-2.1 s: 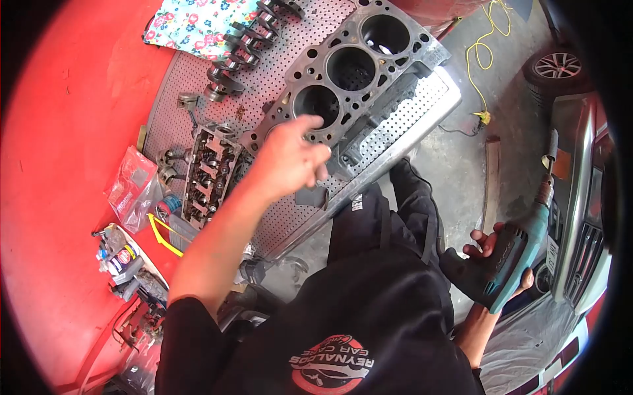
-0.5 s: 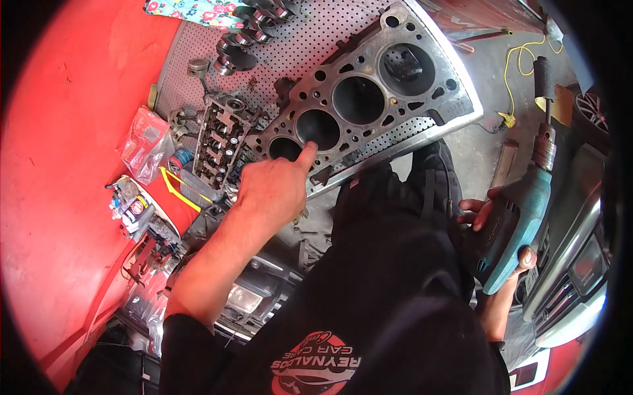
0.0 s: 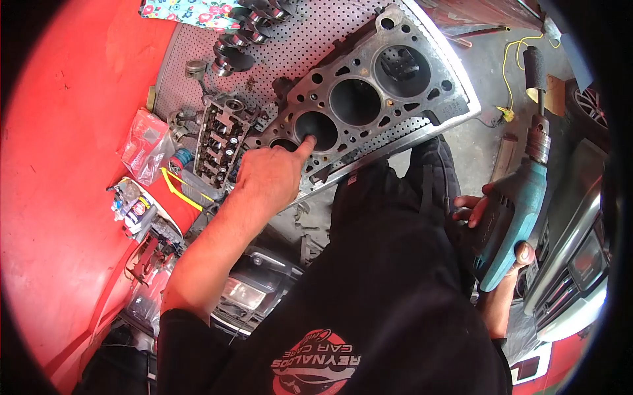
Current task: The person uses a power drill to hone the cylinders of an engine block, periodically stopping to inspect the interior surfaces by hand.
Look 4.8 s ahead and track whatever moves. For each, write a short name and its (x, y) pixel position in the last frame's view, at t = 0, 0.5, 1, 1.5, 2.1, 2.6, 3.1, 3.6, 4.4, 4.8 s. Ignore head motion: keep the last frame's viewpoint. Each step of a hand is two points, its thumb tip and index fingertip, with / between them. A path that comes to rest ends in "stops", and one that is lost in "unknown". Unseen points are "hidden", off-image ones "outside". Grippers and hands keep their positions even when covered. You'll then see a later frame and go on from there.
teal power drill with honing attachment: (512, 209) (516, 203) (508, 208) (304, 236) (245, 253) (242, 223) (247, 226) (235, 232) (250, 213) (237, 219)
left hand: (285, 177)/(306, 139) (282, 181)/(304, 142) (317, 208)/(321, 164) (310, 279)/(289, 241) (260, 300)/(258, 286) (246, 285)/(244, 275) (245, 289)/(247, 274) (236, 291)/(237, 276) (248, 278)/(252, 267) (238, 277)/(240, 265)
right hand: (525, 253)/(482, 179) (527, 249)/(482, 174) (517, 261)/(470, 174) (283, 289)/(279, 225) (253, 251)/(220, 252) (252, 222)/(222, 206) (253, 225)/(227, 208) (242, 232)/(212, 217) (255, 216)/(229, 199) (244, 221)/(214, 202)

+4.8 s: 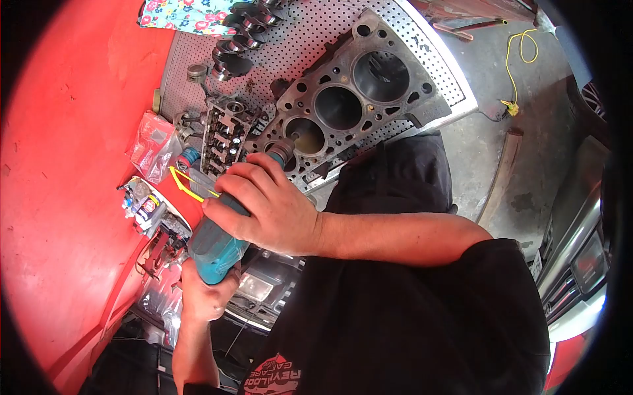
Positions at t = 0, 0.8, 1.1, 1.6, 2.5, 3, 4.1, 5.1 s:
teal power drill with honing attachment: (230, 219) (245, 208) (234, 223) (264, 204) (275, 181) (282, 166) (282, 178) (247, 230)
left hand: (233, 270)/(236, 259) (243, 265)/(246, 257) (235, 275)/(237, 264) (263, 261)/(259, 248) (278, 226)/(273, 211) (278, 208)/(276, 198) (276, 229)/(275, 211) (249, 281)/(246, 268)
right hand: (235, 221)/(208, 207) (249, 212)/(225, 197) (233, 229)/(209, 214) (267, 208)/(243, 190) (281, 200)/(255, 168) (304, 181)/(268, 134) (318, 233)/(309, 202) (253, 240)/(217, 228)

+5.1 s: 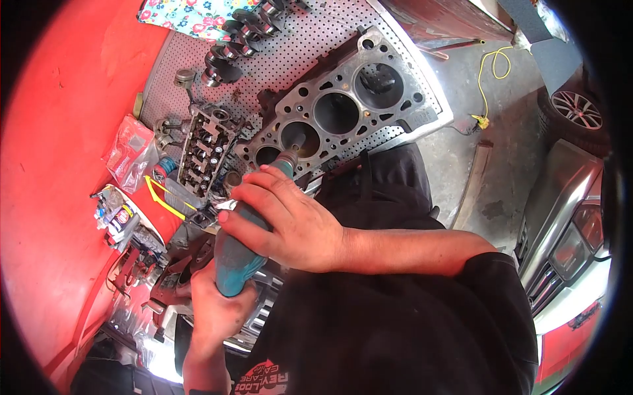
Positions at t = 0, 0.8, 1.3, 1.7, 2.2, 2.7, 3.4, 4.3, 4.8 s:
teal power drill with honing attachment: (249, 227) (267, 203) (276, 179) (278, 171) (278, 177) (259, 207) (252, 226) (276, 188) (280, 171)
left hand: (248, 283)/(244, 270) (267, 256)/(262, 242) (278, 226)/(272, 214) (281, 218)/(276, 213) (281, 225)/(276, 220) (261, 262)/(258, 251) (255, 282)/(251, 269) (277, 234)/(271, 225) (286, 213)/(281, 209)
right hand: (256, 236)/(223, 220) (277, 208)/(252, 188) (290, 186)/(270, 150) (294, 179)/(277, 142) (289, 185)/(273, 149) (270, 216)/(240, 189) (258, 240)/(223, 218) (286, 191)/(261, 159) (288, 179)/(266, 142)

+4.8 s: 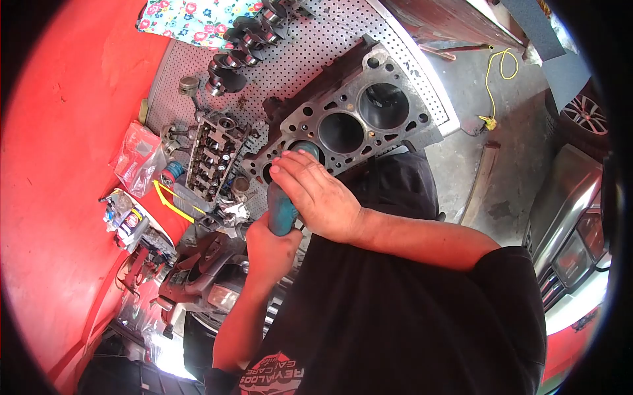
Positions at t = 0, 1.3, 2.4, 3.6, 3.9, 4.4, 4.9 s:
teal power drill with honing attachment: (286, 192) (263, 241) (277, 214) (287, 187) (280, 203) (265, 237) (263, 249)
left hand: (292, 231)/(288, 225) (268, 289)/(265, 275) (283, 258)/(278, 248) (294, 224)/(289, 219) (287, 244)/(283, 239) (275, 281)/(272, 272) (272, 296)/(267, 281)
right hand: (294, 201)/(272, 168) (274, 244)/(243, 231) (288, 215)/(263, 195) (303, 195)/(282, 161) (289, 213)/(261, 188) (274, 246)/(245, 252) (266, 259)/(239, 271)

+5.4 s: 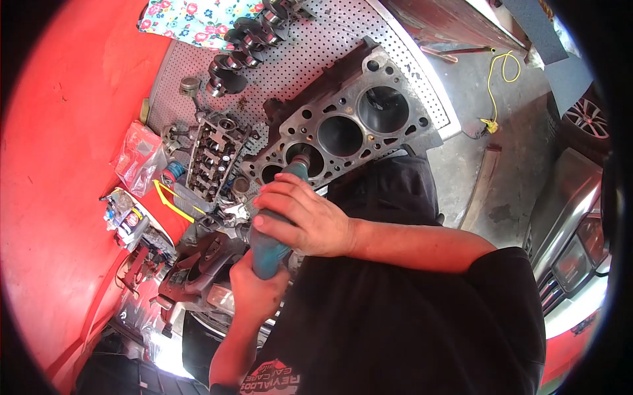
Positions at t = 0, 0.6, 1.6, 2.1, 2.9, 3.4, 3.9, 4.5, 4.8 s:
teal power drill with honing attachment: (276, 219) (285, 195) (274, 219) (260, 245) (268, 239) (279, 215) (285, 195) (284, 197) (272, 222)
left hand: (280, 265)/(274, 257) (292, 236)/(286, 230) (284, 262)/(278, 257) (271, 291)/(267, 279) (278, 286)/(271, 273) (288, 258)/(282, 250) (294, 235)/(289, 229) (293, 236)/(288, 232) (283, 264)/(279, 259)
right hand: (278, 231)/(251, 220) (293, 203)/(277, 171) (278, 232)/(254, 208) (266, 256)/(235, 251) (272, 248)/(238, 246) (282, 225)/(259, 205) (292, 201)/(274, 175) (294, 203)/(273, 178) (278, 235)/(254, 214)

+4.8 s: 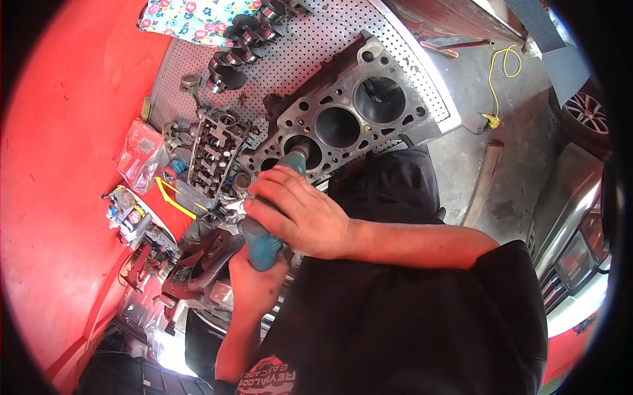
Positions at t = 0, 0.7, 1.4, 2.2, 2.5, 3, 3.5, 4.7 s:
teal power drill with honing attachment: (269, 213) (254, 247) (272, 212) (283, 181) (282, 184) (260, 225) (252, 248) (279, 194)
left hand: (281, 256)/(277, 251) (269, 292)/(266, 279) (283, 255)/(278, 251) (290, 221)/(289, 218) (289, 223)/(289, 219) (275, 268)/(273, 261) (266, 293)/(262, 278) (288, 235)/(283, 230)
right hand: (275, 225)/(250, 203) (256, 264)/(224, 254) (278, 225)/(251, 201) (297, 189)/(276, 158) (294, 192)/(274, 161) (267, 237)/(240, 217) (255, 264)/(222, 254) (284, 205)/(263, 175)

